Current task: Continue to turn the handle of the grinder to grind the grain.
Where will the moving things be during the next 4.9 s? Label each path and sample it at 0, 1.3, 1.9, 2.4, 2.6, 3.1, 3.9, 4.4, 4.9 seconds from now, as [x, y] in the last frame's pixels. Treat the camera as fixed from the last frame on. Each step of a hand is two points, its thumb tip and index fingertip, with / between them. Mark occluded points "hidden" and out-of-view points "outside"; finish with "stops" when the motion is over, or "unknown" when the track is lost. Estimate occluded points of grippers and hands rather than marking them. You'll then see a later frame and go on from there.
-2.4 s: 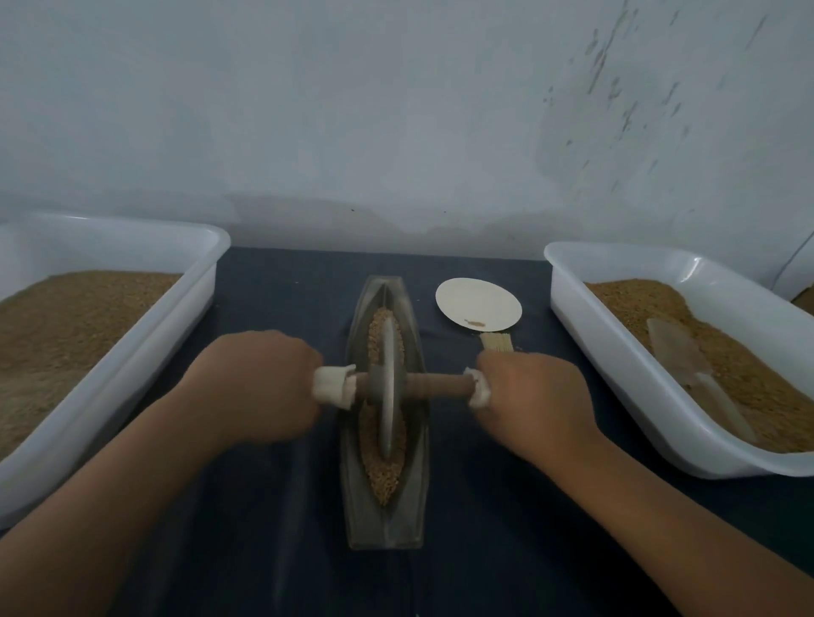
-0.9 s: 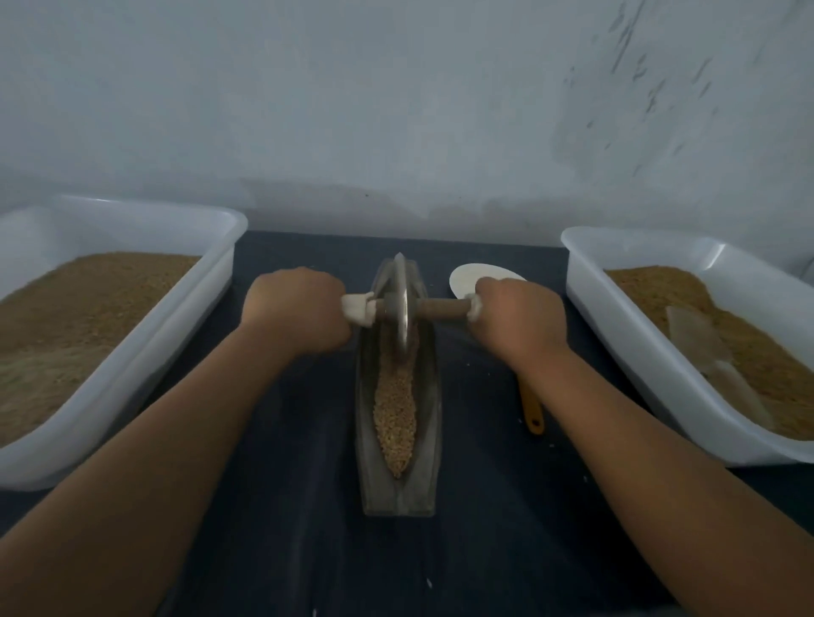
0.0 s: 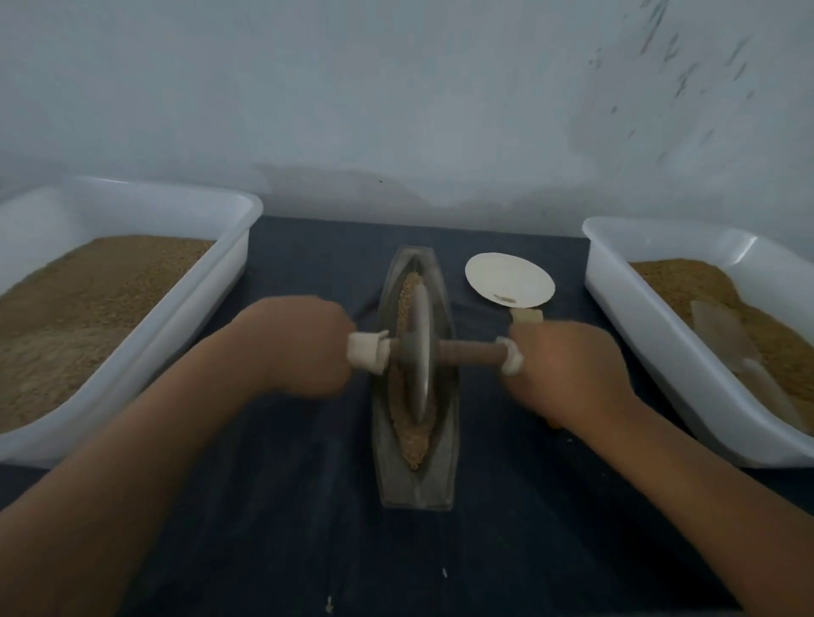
metal grinding wheel with wrapped wooden handles: [418, 352] [423, 359] [419, 366] [419, 325] [420, 358] [419, 345] [419, 348] [424, 362] [416, 330]
left hand: [340, 372]/[325, 368] [344, 366]/[327, 358] [346, 380]/[327, 372] [357, 336]/[342, 333] [346, 367]/[332, 361] [350, 351]/[337, 350] [353, 360]/[336, 356] [354, 365]/[335, 356] [345, 343]/[341, 336]
right hand: [500, 338]/[527, 363] [509, 352]/[535, 377] [506, 355]/[534, 379] [498, 320]/[520, 343] [507, 354]/[535, 378] [506, 333]/[532, 358] [507, 341]/[531, 365] [508, 354]/[535, 381] [501, 321]/[526, 345]

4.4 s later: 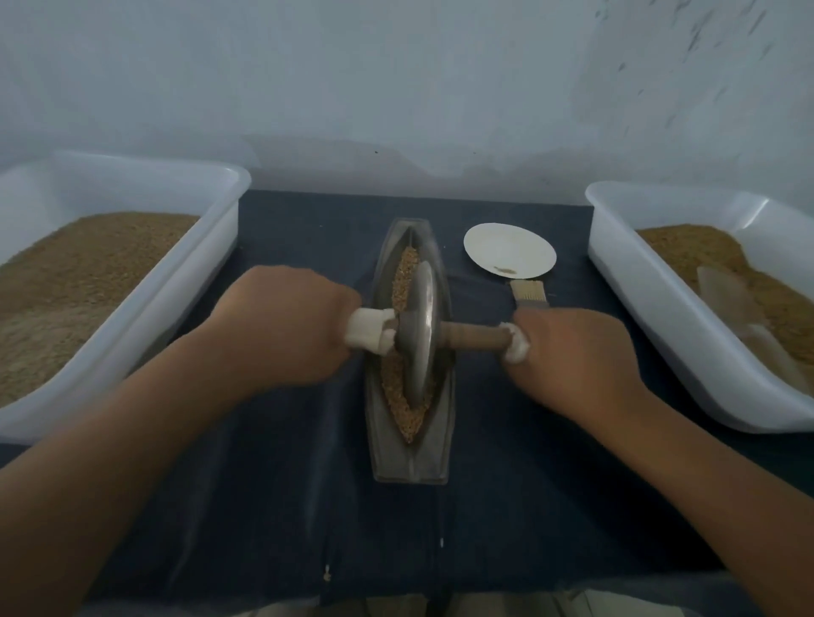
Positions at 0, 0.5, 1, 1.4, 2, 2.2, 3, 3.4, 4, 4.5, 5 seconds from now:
metal grinding wheel with wrapped wooden handles: [420, 333] [412, 302] [416, 277] [412, 280] [409, 287] [409, 269] [410, 333] [418, 261] [416, 263] [410, 279] [405, 307]
left hand: [348, 338]/[329, 330] [340, 317]/[335, 310] [353, 286]/[347, 280] [344, 293]/[339, 287] [343, 302]/[339, 298] [352, 287]/[344, 283] [329, 341]/[316, 339] [355, 272]/[347, 269] [359, 277]/[346, 273] [346, 291]/[342, 289] [341, 322]/[327, 319]
right hand: [507, 324]/[534, 351] [500, 290]/[525, 314] [497, 273]/[517, 298] [494, 268]/[513, 291] [497, 275]/[519, 299] [502, 264]/[515, 280] [509, 316]/[536, 345] [501, 259]/[514, 278] [501, 266]/[512, 283] [497, 268]/[513, 295] [497, 289]/[523, 318]

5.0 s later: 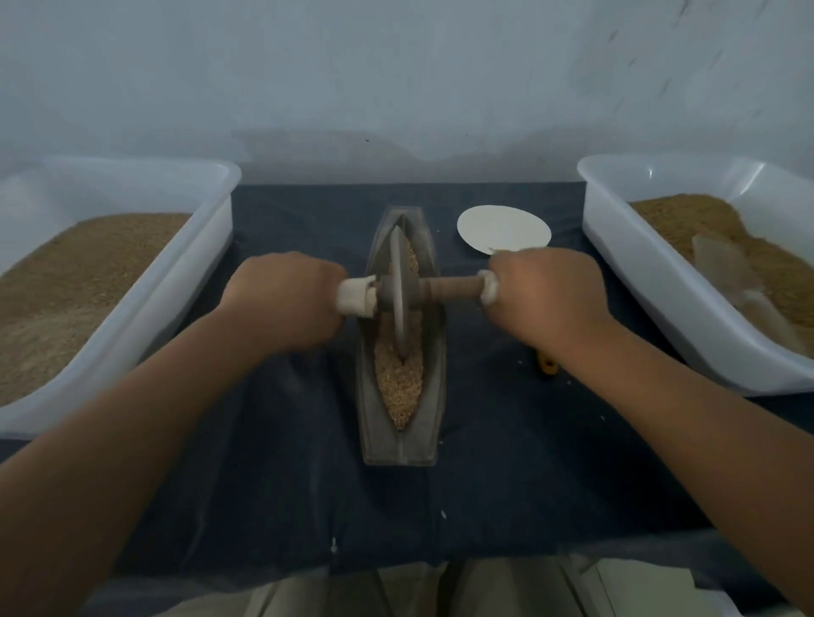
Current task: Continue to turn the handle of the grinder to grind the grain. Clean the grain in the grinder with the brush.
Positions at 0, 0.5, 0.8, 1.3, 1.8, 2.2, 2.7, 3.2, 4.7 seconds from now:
metal grinding wheel with wrapped wooden handles: [399, 291] [399, 317] [411, 251] [404, 251] [404, 287] [399, 306] [398, 277] [390, 282] [333, 233]
orange-handled brush: [546, 361] [546, 361] [546, 361] [546, 361] [546, 361] [546, 361] [546, 361] [546, 361] [424, 224]
left hand: [337, 310]/[323, 308] [328, 333]/[309, 328] [347, 262]/[340, 257] [351, 262]/[342, 257] [338, 296]/[330, 291] [333, 319]/[321, 313] [343, 295]/[330, 296] [332, 301]/[318, 308] [320, 291]/[316, 286]
right hand: [489, 269]/[516, 296] [498, 293]/[529, 319] [488, 248]/[502, 267] [491, 243]/[508, 266] [491, 272]/[516, 294] [494, 290]/[525, 314] [476, 290]/[472, 243] [597, 250]/[594, 279] [438, 218]/[426, 239]

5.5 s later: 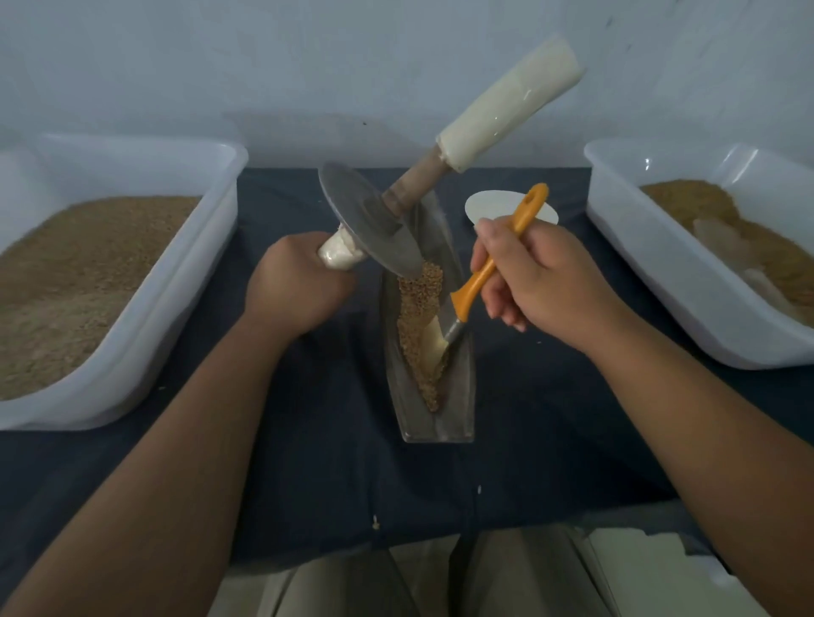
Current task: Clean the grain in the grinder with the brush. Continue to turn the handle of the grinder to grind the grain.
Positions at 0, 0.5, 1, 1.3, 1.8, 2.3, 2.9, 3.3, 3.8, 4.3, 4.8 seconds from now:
metal grinding wheel with wrapped wooden handles: [374, 219] [377, 218] [381, 219] [383, 219] [384, 220] [388, 230] [418, 283] [422, 264] [430, 301] [416, 262] [419, 239]
orange-handled brush: [478, 279] [477, 298] [464, 294] [462, 303] [549, 257] [602, 279] [652, 357] stops
left hand: [346, 276]/[343, 274] [345, 278]/[337, 276] [349, 278]/[345, 273] [350, 278]/[346, 271] [349, 277]/[347, 268] [345, 275]/[343, 271] [362, 289]/[344, 296] [361, 279]/[350, 278] [367, 307]/[352, 305] [373, 279]/[353, 278] [364, 251]/[361, 247]
right hand: [483, 212]/[476, 269] [474, 210]/[473, 277] [450, 217]/[459, 279] [449, 236]/[458, 289] [573, 211]/[544, 254] [597, 300]/[576, 286] [508, 305]/[499, 244] [487, 263]/[499, 251] [514, 320]/[529, 319] [499, 269]/[517, 275] [506, 239]/[510, 243]

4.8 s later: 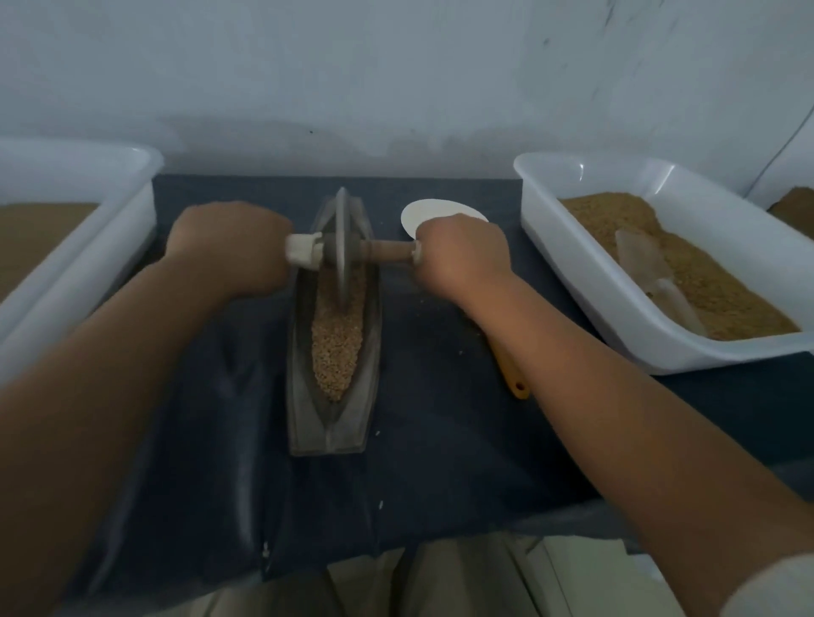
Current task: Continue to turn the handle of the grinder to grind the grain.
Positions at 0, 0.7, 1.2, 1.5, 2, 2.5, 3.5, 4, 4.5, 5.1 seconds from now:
metal grinding wheel with wrapped wooden handles: [342, 249] [336, 251] [345, 252] [340, 298] [337, 319] [339, 289] [347, 249] [342, 269] [337, 294] [340, 299]
left hand: [283, 262]/[281, 258] [287, 278]/[263, 276] [283, 270]/[269, 267] [264, 315]/[247, 313] [262, 333]/[238, 331] [271, 307]/[253, 305] [285, 268]/[270, 262] [280, 285]/[258, 287] [275, 313]/[251, 315] [272, 317]/[246, 315]
right hand: [431, 250]/[435, 253] [430, 243]/[436, 246] [432, 250]/[440, 256] [433, 295]/[452, 304] [421, 321]/[441, 319] [411, 285]/[434, 294] [411, 247]/[421, 252] [411, 261]/[423, 265] [414, 287]/[430, 292] [417, 292]/[433, 294]

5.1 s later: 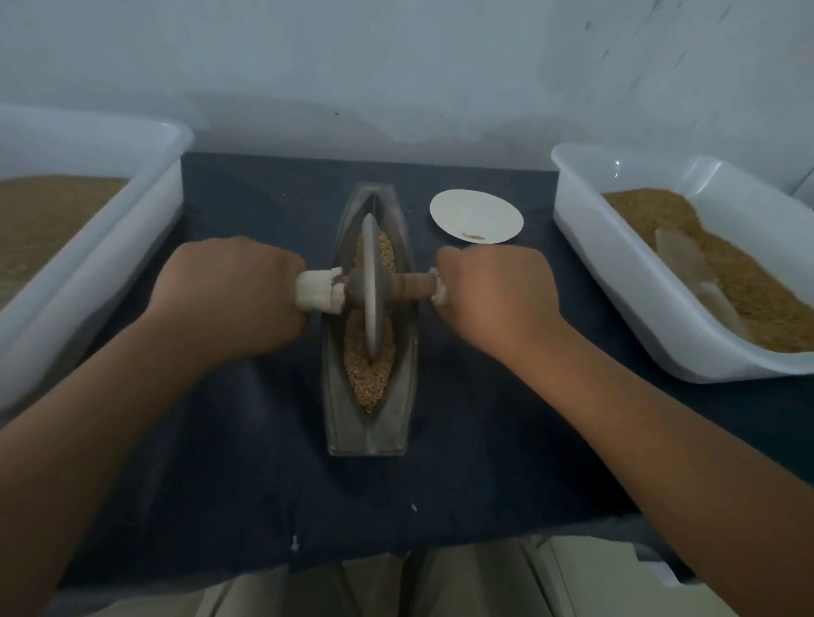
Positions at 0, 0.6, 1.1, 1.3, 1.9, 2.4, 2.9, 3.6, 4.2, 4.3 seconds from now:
metal grinding wheel with wrapped wooden handles: [370, 288] [375, 291] [379, 301] [373, 257] [379, 267] [369, 300] [373, 294] [371, 297] [377, 304] [372, 281]
left hand: [301, 303]/[274, 300] [299, 299]/[279, 299] [298, 311]/[274, 309] [307, 274]/[286, 271] [306, 276]/[288, 275] [296, 315]/[271, 312] [296, 307]/[275, 303] [295, 310]/[271, 305] [296, 313]/[273, 311] [301, 293]/[282, 293]
right hand: [448, 285]/[468, 288] [449, 283]/[473, 296] [451, 293]/[477, 308] [447, 255]/[462, 263] [442, 262]/[462, 273] [446, 291]/[470, 295] [444, 289]/[469, 298] [450, 303]/[466, 302] [448, 293]/[475, 305] [449, 276]/[466, 282]

